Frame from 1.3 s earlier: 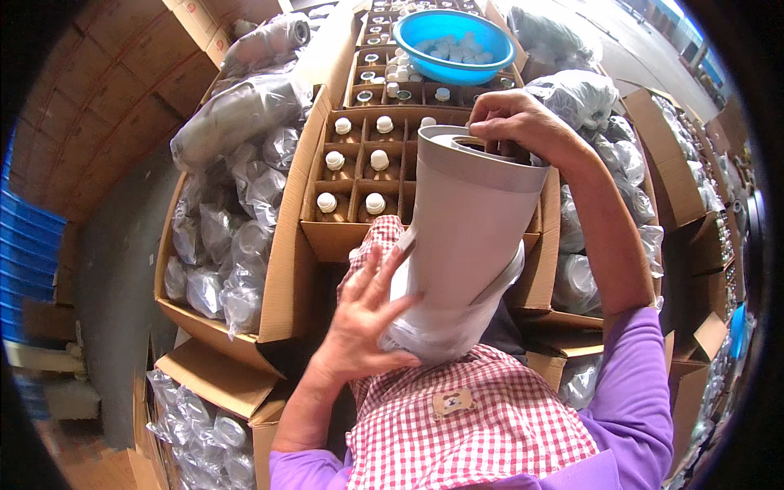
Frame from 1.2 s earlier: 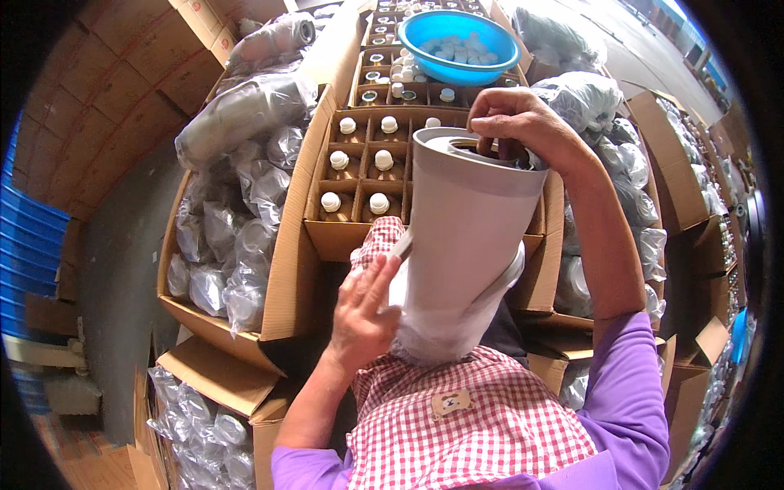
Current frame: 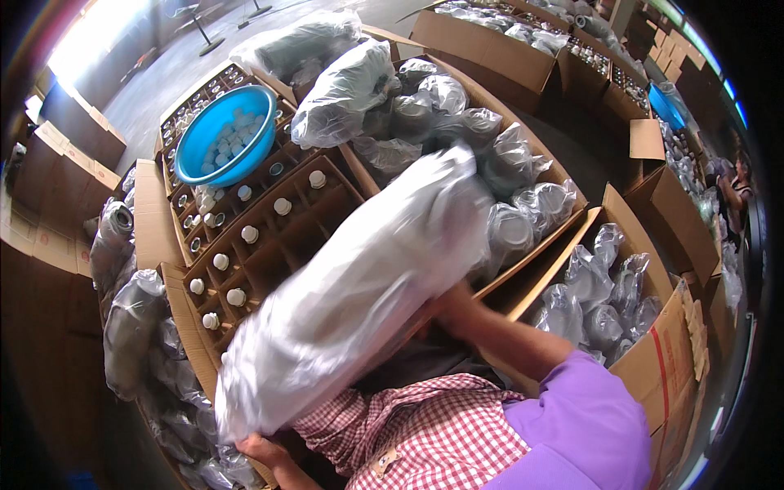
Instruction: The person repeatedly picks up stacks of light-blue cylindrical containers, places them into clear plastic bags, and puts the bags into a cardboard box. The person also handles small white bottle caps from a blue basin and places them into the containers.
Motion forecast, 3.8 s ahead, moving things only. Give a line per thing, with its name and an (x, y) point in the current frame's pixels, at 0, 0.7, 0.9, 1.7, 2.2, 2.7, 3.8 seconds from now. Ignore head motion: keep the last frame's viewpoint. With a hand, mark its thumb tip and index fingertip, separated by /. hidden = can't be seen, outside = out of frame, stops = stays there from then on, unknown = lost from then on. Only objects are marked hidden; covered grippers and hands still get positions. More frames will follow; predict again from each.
grey thermos in clear plastic bag: (355, 294) (490, 177) (491, 178) (477, 176) (477, 176) hidden hidden
light-blue thermos in clear plastic bag: hidden (422, 207) (422, 207) (422, 207) (431, 204) (346, 186) (277, 366)
left hand: (241, 418)/(241, 417) (286, 405)/(285, 405) (287, 412)/(286, 412) (284, 405)/(283, 405) (282, 398)/(279, 396) (284, 329)/(288, 318) (370, 443)/(364, 430)
right hand: (415, 308)/(409, 280) (506, 197)/(505, 193) (504, 202)/(503, 199) (411, 236)/(406, 242) (408, 231)/(410, 230) (383, 290)/(402, 288) (205, 304)/(218, 295)

